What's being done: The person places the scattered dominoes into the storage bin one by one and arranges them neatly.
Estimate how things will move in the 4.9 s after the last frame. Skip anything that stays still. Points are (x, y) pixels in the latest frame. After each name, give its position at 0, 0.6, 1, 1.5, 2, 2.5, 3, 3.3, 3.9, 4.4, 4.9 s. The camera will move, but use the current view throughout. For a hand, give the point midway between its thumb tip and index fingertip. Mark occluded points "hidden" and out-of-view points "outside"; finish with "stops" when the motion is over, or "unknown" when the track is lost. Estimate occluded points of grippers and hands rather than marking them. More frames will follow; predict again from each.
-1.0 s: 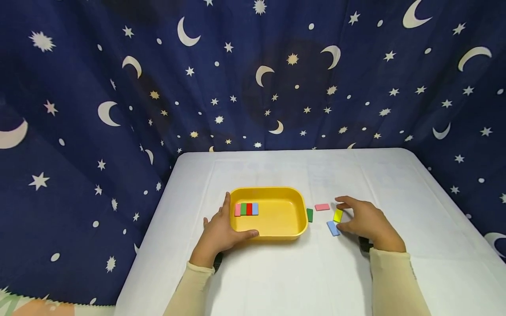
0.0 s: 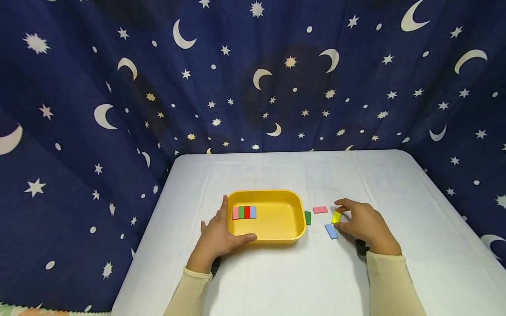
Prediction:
yellow domino: (336, 217) (334, 213) (330, 208) (328, 204) (308, 192) (283, 179) (258, 180) (250, 183) (247, 184) (242, 185) (245, 210)
right hand: (344, 216) (343, 213) (340, 209) (337, 204) (317, 192) (291, 180) (266, 181) (257, 183) (254, 184) (249, 186) (251, 210)

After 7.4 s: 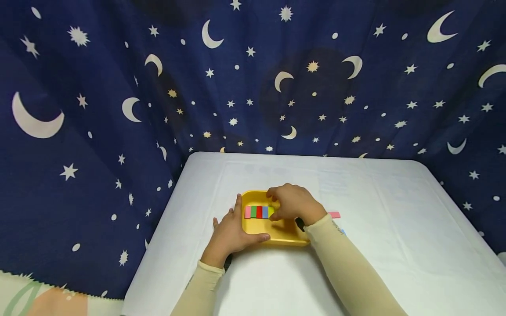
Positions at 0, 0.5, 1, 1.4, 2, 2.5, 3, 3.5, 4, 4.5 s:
right hand: (277, 210) (290, 203) (317, 199) (340, 202) (337, 207) (335, 214) (335, 220) (332, 221) (330, 224) (330, 227)

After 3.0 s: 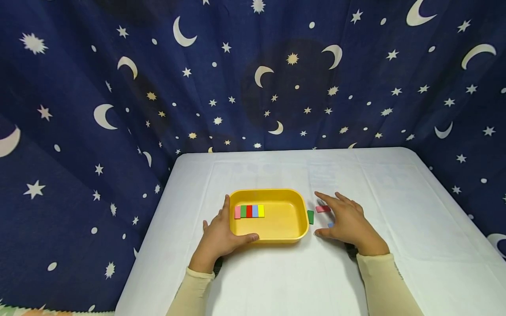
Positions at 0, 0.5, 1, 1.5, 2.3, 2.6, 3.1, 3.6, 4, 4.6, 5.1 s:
pink domino: (323, 209) (323, 209) hidden hidden hidden hidden (324, 209) (327, 209) (329, 209) (331, 211) (333, 213)
right hand: (325, 214) (322, 215) (321, 218) (321, 221) (321, 222) (322, 222) (332, 211) (337, 209) stops

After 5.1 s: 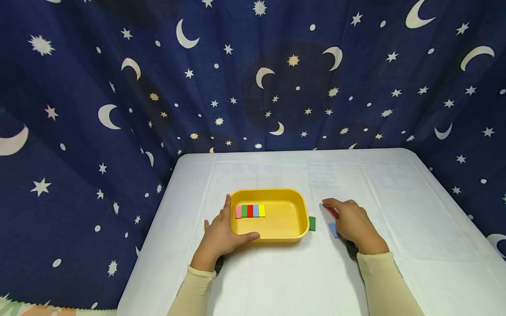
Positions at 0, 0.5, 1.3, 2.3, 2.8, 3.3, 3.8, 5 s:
pink domino: (333, 212) (333, 212) (333, 209) (285, 174) (259, 183) (255, 189) (259, 205) (267, 211)
right hand: (341, 210) (341, 210) (340, 207) (291, 172) (266, 183) (261, 191) (265, 205) (274, 209)

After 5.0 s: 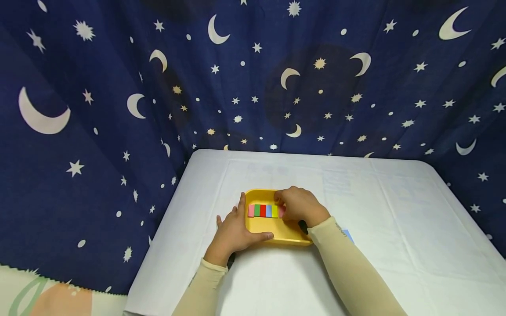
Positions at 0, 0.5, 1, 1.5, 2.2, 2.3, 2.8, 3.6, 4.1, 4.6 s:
right hand: (289, 210) (288, 211) (286, 210) (293, 207) (329, 199) (334, 201) (343, 207) (337, 217) (335, 222) (336, 225)

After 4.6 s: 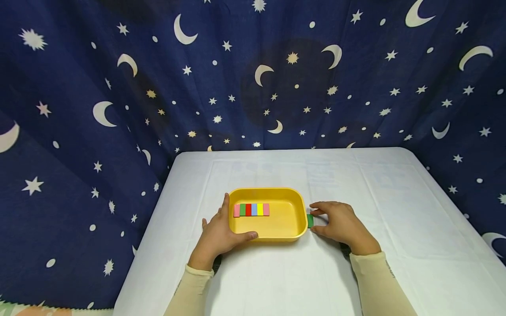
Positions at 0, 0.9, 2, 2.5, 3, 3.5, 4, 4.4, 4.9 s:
green domino: (310, 220) (310, 219) (317, 203) (310, 191) (287, 180) (268, 179) (257, 187) (253, 195) (263, 206)
right hand: (320, 218) (320, 217) (329, 202) (322, 191) (299, 178) (279, 178) (267, 187) (263, 195) (270, 204)

